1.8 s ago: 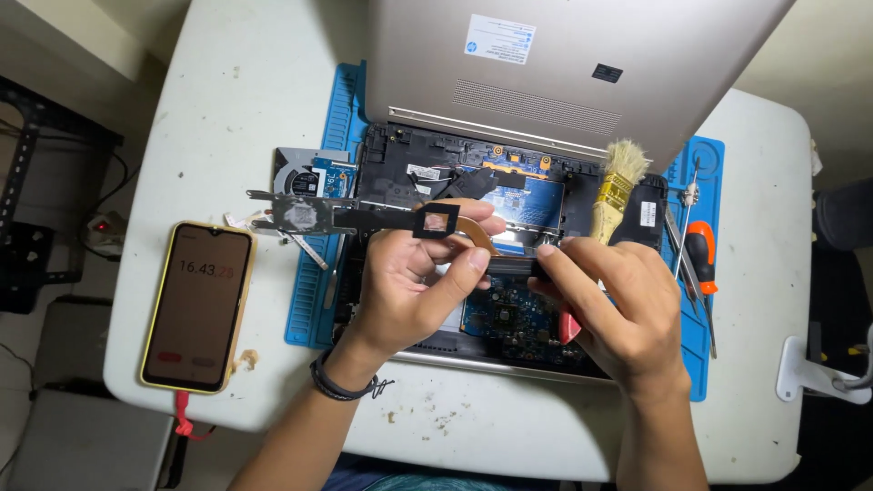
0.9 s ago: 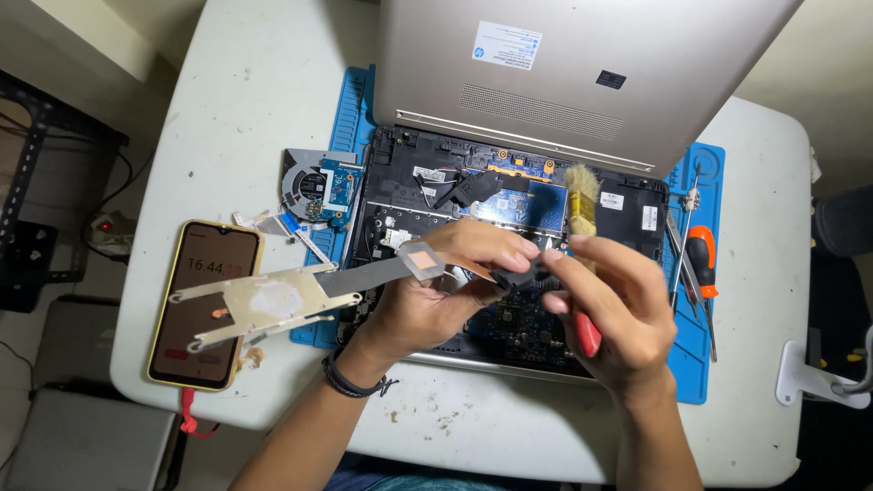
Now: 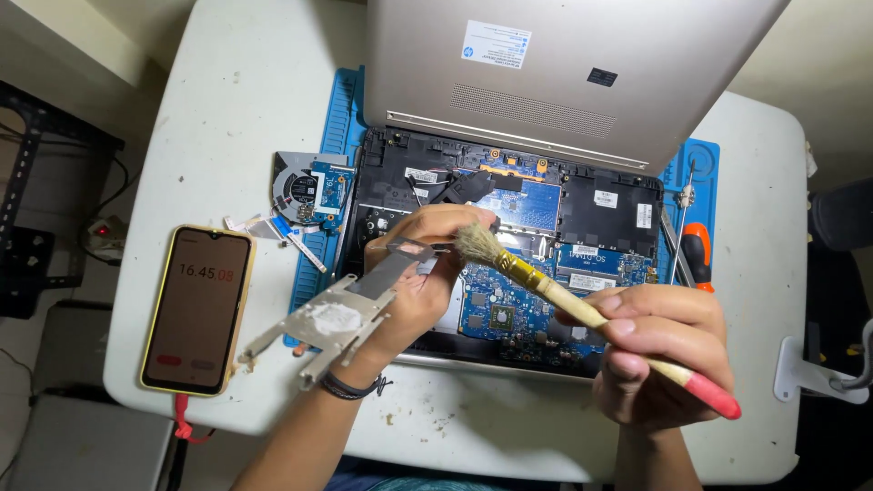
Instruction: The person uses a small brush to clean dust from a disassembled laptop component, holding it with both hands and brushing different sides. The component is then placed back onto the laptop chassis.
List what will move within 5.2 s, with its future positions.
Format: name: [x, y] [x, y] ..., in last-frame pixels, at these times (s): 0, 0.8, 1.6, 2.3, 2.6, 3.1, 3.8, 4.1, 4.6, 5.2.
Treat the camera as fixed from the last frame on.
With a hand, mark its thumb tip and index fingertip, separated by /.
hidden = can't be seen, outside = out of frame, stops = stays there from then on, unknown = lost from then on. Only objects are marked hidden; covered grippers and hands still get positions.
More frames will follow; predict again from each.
laptop heatsink with heat pipe: [379, 280] [324, 228] [360, 221] [354, 217] [349, 216] [347, 215] [351, 206] [352, 216] [361, 201] [374, 212]
wooden paintbrush with red-tipped handle: [584, 312] [643, 294] [643, 324] [694, 308] [603, 337] [600, 323] [674, 300] [675, 300] [676, 302] [629, 293]
left hand: [479, 239]/[481, 228] [473, 252]/[474, 231] [486, 258]/[482, 235] [472, 249]/[469, 232] [465, 241]/[465, 225] [466, 249]/[468, 228] [455, 247]/[457, 229] [475, 255]/[471, 238] [488, 250]/[490, 238] [492, 257]/[501, 212]
right hand: [629, 360]/[617, 329] [696, 315]/[706, 307] [704, 367]/[711, 342] [762, 325]/[774, 325] [647, 365]/[642, 355] [647, 368]/[651, 348] [719, 306]/[728, 308] [725, 310]/[722, 301] [749, 326]/[749, 312] [681, 327]/[681, 303]

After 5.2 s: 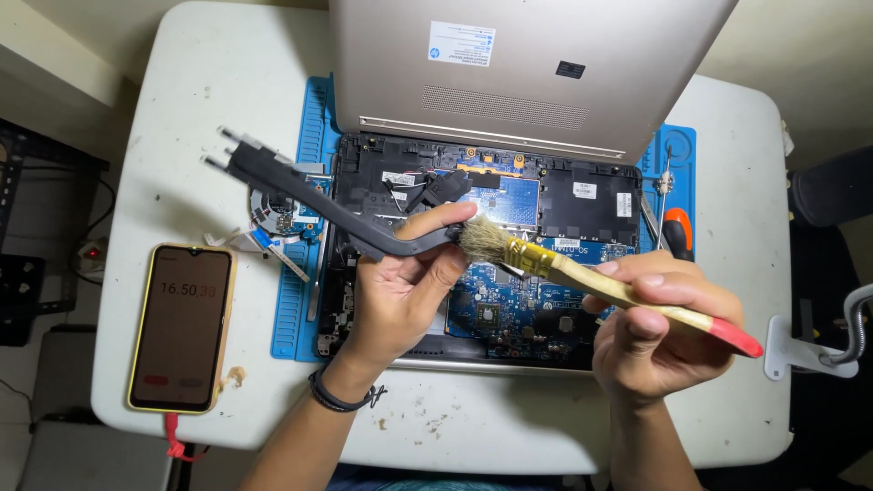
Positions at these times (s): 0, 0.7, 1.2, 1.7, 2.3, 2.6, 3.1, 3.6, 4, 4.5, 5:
laptop heatsink with heat pipe: [344, 220] [342, 262] [340, 257] [347, 284] [363, 260] [371, 237] [360, 236] [358, 244] [359, 243] [371, 240] [373, 237]
wooden paintbrush with red-tipped handle: [600, 284] [603, 281] [638, 285] [616, 299] [608, 303] [567, 335] [634, 311] [662, 301] [659, 295] [664, 292] [614, 281]
left hand: [464, 257]/[471, 211] [465, 257]/[468, 206] [462, 248]/[472, 212] [465, 253]/[463, 215] [466, 253]/[478, 226] [452, 245]/[474, 232] stops
right hand: [650, 314]/[652, 291] [642, 297]/[650, 285] [685, 293]/[694, 293] [651, 315]/[664, 308] [647, 320]/[658, 313] [596, 381]/[602, 357] [668, 345]/[672, 328] [714, 334]/[725, 312] [693, 315]/[695, 297] [704, 317]/[723, 304] [653, 301]/[657, 286]

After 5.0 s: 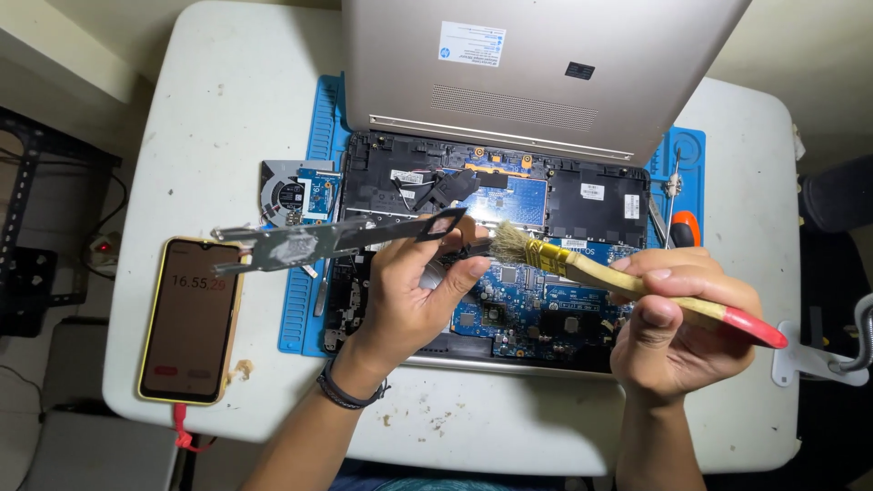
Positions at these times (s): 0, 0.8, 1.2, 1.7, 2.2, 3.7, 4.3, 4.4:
laptop heatsink with heat pipe: [382, 233] [391, 222] [381, 212] [381, 162] [336, 181] [327, 211] [317, 205] [315, 203]
wooden paintbrush with red-tipped handle: [622, 281] [583, 310] [605, 301] [612, 303] [636, 302] [617, 297] [644, 289] [627, 291]
left hand: [482, 265]/[477, 226] [487, 273]/[485, 243] [492, 273]/[468, 239] [502, 278]/[483, 227] [470, 254]/[479, 232] [468, 255]/[471, 229] [459, 248]/[458, 225] [462, 247]/[462, 223]
right hand: [661, 301]/[666, 286] [629, 350]/[634, 321] [636, 338]/[652, 321] [655, 340]/[664, 316] [691, 337]/[696, 317] [655, 317]/[653, 304] [691, 318]/[699, 294] [664, 311]/[663, 298]

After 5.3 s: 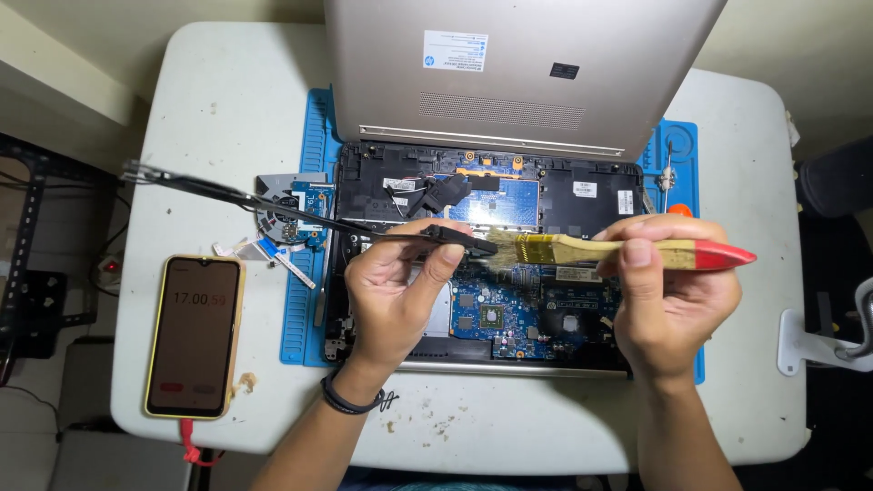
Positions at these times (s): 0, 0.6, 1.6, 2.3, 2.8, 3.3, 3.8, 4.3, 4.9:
laptop heatsink with heat pipe: [314, 218] [397, 145] [516, 184] [522, 209] [519, 211] [525, 222] [526, 218] [513, 221] [519, 213]
wooden paintbrush with red-tipped handle: [611, 251] [618, 273] [614, 282] [663, 227] [674, 222] [704, 200] [624, 249] [652, 231] [696, 206]
left hand: [456, 248]/[460, 234] [472, 276]/[479, 240] [486, 306]/[513, 287] [476, 320]/[503, 312] [477, 312]/[505, 314] [446, 330]/[480, 334] [454, 324]/[480, 331] [454, 322]/[484, 326] [446, 320]/[477, 324]
right hand: [635, 238]/[638, 239] [667, 288]/[672, 269] [650, 294]/[651, 282] [700, 246]/[716, 236] [722, 229]/[730, 221] [743, 194]/[749, 196] [652, 243]/[660, 240] [682, 228]/[690, 224] [733, 202]/[742, 204]

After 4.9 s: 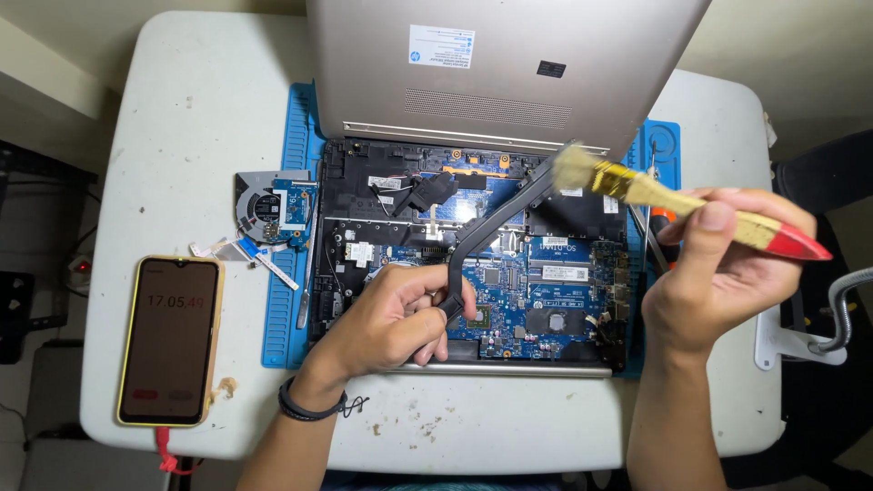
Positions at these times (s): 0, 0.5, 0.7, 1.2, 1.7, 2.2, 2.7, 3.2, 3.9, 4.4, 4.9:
laptop heatsink with heat pipe: [507, 211] [508, 212] [522, 205] [505, 235] [498, 210] [499, 186] [525, 191] [522, 212] [524, 217] [499, 224] [523, 207]
wooden paintbrush with red-tipped handle: [682, 205] [672, 207] [611, 242] [617, 236] [625, 233] [606, 253] [627, 258] [679, 215] [695, 212] [637, 238] [696, 198]
left hand: [435, 321]/[467, 324] [443, 322]/[471, 325] [446, 320]/[474, 323] [450, 321]/[476, 329] [447, 312]/[472, 311] [450, 302]/[476, 304] [455, 309]/[478, 311] [452, 321]/[480, 319] [453, 316]/[481, 321] stops
right hand: [718, 201]/[726, 203] [706, 206]/[714, 202] [639, 240]/[647, 237] [651, 242]/[659, 237] [655, 253]/[666, 246] [635, 268]/[639, 258] [674, 283]/[687, 264] [715, 226]/[735, 220] [751, 216]/[743, 211] [681, 262]/[684, 239] [723, 234]/[739, 224]

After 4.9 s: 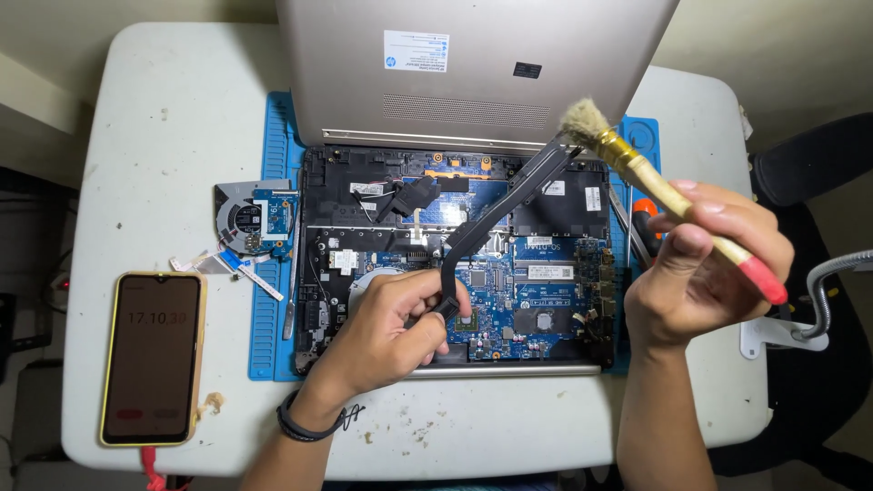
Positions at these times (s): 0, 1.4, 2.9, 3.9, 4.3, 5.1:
laptop heatsink with heat pipe: [502, 209] [463, 175] [471, 169] [458, 167] [467, 166] [453, 165]
wooden paintbrush with red-tipped handle: [668, 195] [549, 306] [536, 306] [525, 300] [509, 317] [494, 307]
left hand: [435, 317]/[461, 322] [424, 298]/[454, 291] [391, 283]/[443, 307] [416, 287]/[446, 312] [421, 285]/[446, 308] [420, 286]/[452, 303]
right hand: [695, 230]/[711, 219] [573, 344]/[570, 326] [554, 356]/[559, 324] [541, 330]/[550, 319] [512, 353]/[529, 341] [482, 351]/[495, 336]

